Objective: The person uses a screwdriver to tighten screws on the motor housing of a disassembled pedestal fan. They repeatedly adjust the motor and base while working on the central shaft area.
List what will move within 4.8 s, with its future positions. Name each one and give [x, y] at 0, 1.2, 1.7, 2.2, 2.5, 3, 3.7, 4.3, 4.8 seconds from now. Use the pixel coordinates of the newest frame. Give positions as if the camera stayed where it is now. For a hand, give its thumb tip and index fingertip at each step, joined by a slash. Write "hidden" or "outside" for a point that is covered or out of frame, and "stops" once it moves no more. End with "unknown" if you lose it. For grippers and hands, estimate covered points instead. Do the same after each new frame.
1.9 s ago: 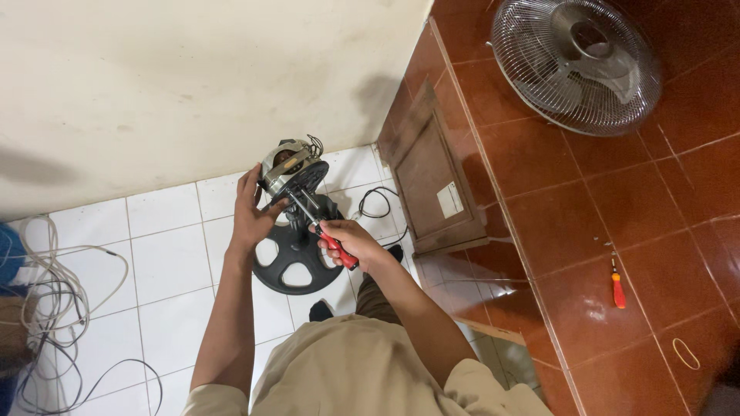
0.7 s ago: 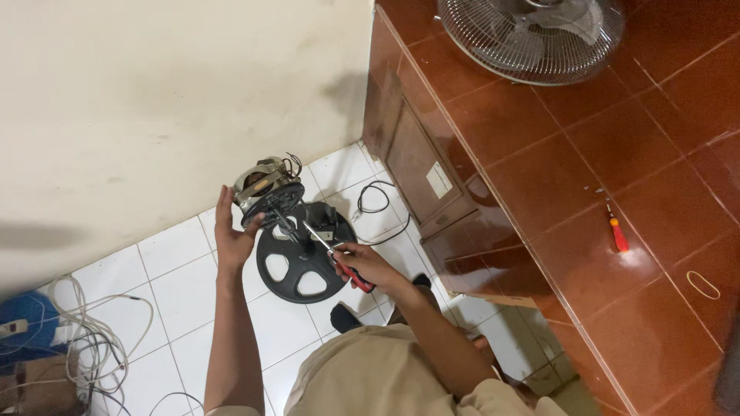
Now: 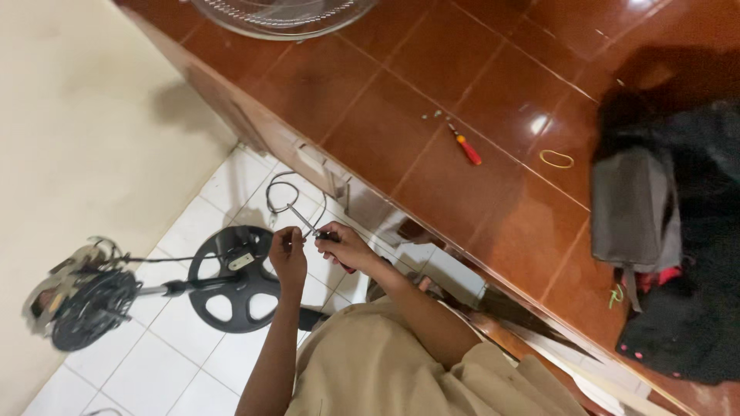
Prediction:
red and black screwdriver: [320, 236] [444, 186] [444, 183] [392, 186] [317, 211] [234, 258] [207, 292] [196, 301] [184, 290]
small metal screw: hidden [441, 143] [432, 145] [344, 162] [266, 187] [190, 242] [165, 278] [158, 285] [154, 268]
left hand: [297, 231]/[297, 231] [442, 143]/[441, 133] [432, 142]/[430, 140] [338, 165]/[342, 162] [261, 196]/[264, 191] [187, 249]/[190, 240] [162, 283]/[165, 275] [153, 290]/[159, 282] [150, 275]/[163, 270]
right hand: [318, 243]/[318, 236] [440, 193]/[441, 192] [439, 189]/[442, 188] [393, 201]/[395, 187] [324, 229]/[321, 211] [245, 275]/[239, 253] [218, 307]/[214, 282] [206, 319]/[205, 288] [195, 306]/[194, 281]

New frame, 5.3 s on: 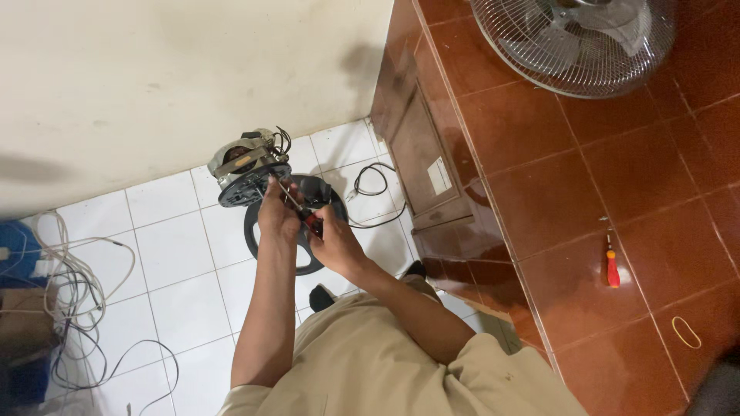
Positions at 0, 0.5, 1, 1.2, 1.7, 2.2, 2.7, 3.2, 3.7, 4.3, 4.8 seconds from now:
pedestal fan with exposed motor: [249, 170] [249, 170] [249, 170] [249, 170] [262, 157] [260, 157] [262, 157] [265, 156] [267, 160] [273, 158] [277, 152]
left hand: [269, 178]/[280, 179] [268, 180]/[280, 182] [273, 184]/[282, 179] [263, 186]/[260, 180] [272, 173]/[261, 140] [275, 176]/[258, 146] [274, 179]/[261, 149] [275, 180]/[264, 151] [276, 181]/[265, 154] [274, 185]/[265, 133] [274, 181]/[278, 140]
right hand: [308, 232]/[317, 212] [307, 230]/[316, 213] [305, 226]/[317, 209] [304, 224]/[318, 207] [307, 216]/[318, 204] [310, 215]/[325, 206] [310, 216]/[328, 206] [302, 222]/[324, 210] [314, 207]/[320, 216] [298, 223]/[316, 216] [300, 216]/[317, 212]

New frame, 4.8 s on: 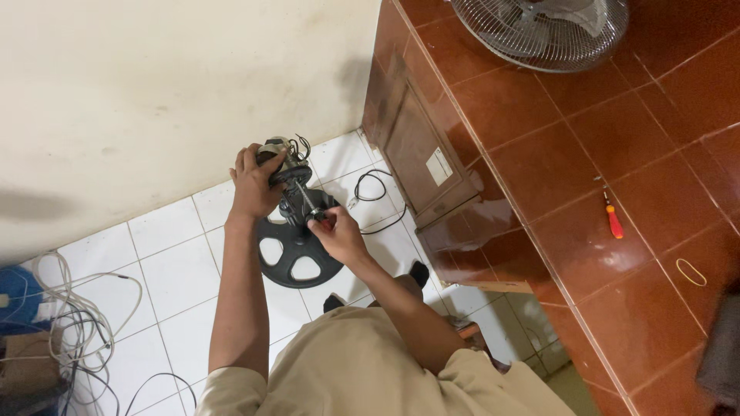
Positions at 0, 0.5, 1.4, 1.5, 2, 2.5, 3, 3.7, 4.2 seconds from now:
right hand: [311, 221]/[326, 217] [316, 210]/[318, 225] [310, 232]/[316, 229] [313, 228]/[318, 220] [311, 225]/[322, 219] [310, 230]/[326, 218] stops

